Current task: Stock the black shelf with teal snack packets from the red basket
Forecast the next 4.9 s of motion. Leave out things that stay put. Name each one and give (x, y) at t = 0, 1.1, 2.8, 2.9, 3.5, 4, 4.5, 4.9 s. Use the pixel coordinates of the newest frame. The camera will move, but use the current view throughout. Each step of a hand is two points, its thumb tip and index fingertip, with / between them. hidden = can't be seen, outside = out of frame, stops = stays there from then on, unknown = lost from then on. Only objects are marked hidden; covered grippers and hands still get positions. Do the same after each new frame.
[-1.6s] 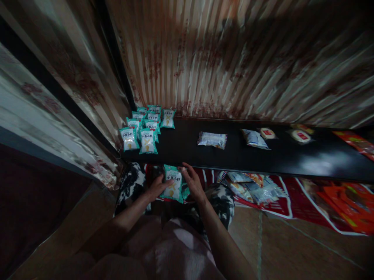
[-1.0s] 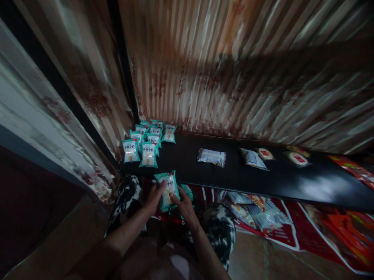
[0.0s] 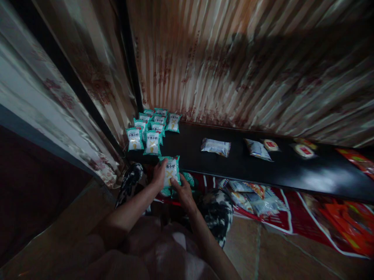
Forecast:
teal snack packet: (170, 174) (176, 170) (171, 166) (171, 166) (171, 172) (171, 172) (170, 169) (170, 166)

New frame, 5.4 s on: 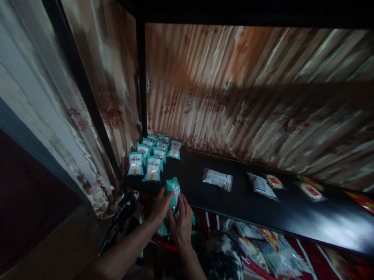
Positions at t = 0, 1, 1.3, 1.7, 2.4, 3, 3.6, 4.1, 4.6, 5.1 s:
teal snack packet: (173, 194) (179, 181) (176, 177) (179, 174) (179, 165) (178, 157) (175, 153) stops
left hand: (173, 191)/(172, 188) (174, 188)/(173, 184) (172, 184)/(169, 181) (172, 183)/(169, 178) (174, 185)/(175, 174) (174, 176)/(174, 166) (172, 172)/(173, 161) stops
right hand: (170, 207)/(179, 195) (183, 191)/(183, 182) (180, 185)/(179, 180) (180, 182)/(180, 180) (181, 172)/(182, 171) (179, 164)/(181, 162) (177, 159)/(178, 157) (177, 158)/(177, 155) unknown

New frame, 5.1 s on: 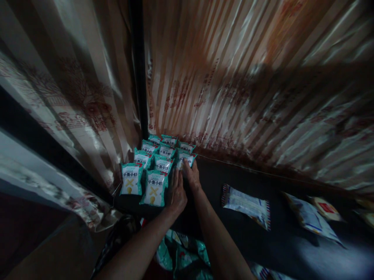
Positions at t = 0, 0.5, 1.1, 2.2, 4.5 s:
left hand: (180, 188)/(181, 172) (180, 186)/(181, 172) (180, 184)/(180, 170) (191, 232)/(195, 216) (157, 252)/(156, 243)
right hand: (186, 160)/(189, 156) (185, 160)/(185, 158) (182, 161)/(185, 157) (201, 218)/(197, 206) unknown

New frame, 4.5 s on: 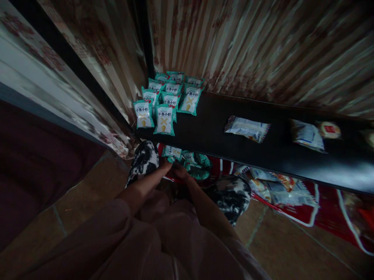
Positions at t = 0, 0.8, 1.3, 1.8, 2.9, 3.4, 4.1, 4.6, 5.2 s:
teal snack packet: (172, 153) (171, 154) (172, 158) (175, 161) (183, 166) (185, 166) (181, 165) (180, 162) (181, 157)

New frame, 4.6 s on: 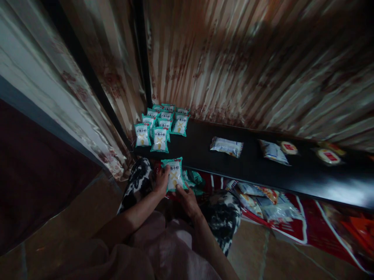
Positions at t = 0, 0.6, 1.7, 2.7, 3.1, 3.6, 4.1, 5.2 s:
teal snack packet: (174, 175) (174, 170) (182, 152) (186, 138) (184, 134) (182, 129) stops
left hand: (169, 165)/(171, 167) (173, 163)/(171, 161) (176, 157)/(172, 154) (180, 150)/(181, 144) (181, 147)/(181, 140) (181, 142)/(180, 136) stops
right hand: (178, 185)/(177, 182) (181, 180)/(179, 175) (182, 158)/(181, 156) (184, 145)/(186, 146) (183, 140)/(185, 140) (182, 136)/(183, 134) (182, 135)/(183, 132) (183, 137)/(188, 131)

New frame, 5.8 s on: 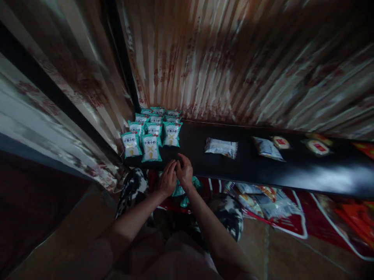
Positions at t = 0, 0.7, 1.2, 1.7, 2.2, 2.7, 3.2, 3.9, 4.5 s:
teal snack packet: hidden hidden (183, 179) (174, 179) (177, 182) (180, 185) (184, 190) (188, 196) (187, 185)
left hand: (174, 172)/(177, 162) (167, 193)/(167, 188) (180, 187)/(177, 183) (174, 183)/(173, 181) (175, 184)/(173, 182) (175, 193)/(173, 191) (171, 193)/(172, 191) (180, 193)/(179, 188) (185, 190)/(183, 185)
right hand: (179, 161)/(177, 155) (193, 184)/(195, 177) (180, 191)/(179, 185) (180, 185)/(178, 184) (182, 181)/(183, 178) (179, 189)/(181, 185) (187, 190)/(190, 185) (194, 193)/(194, 185) (199, 178)/(196, 170)

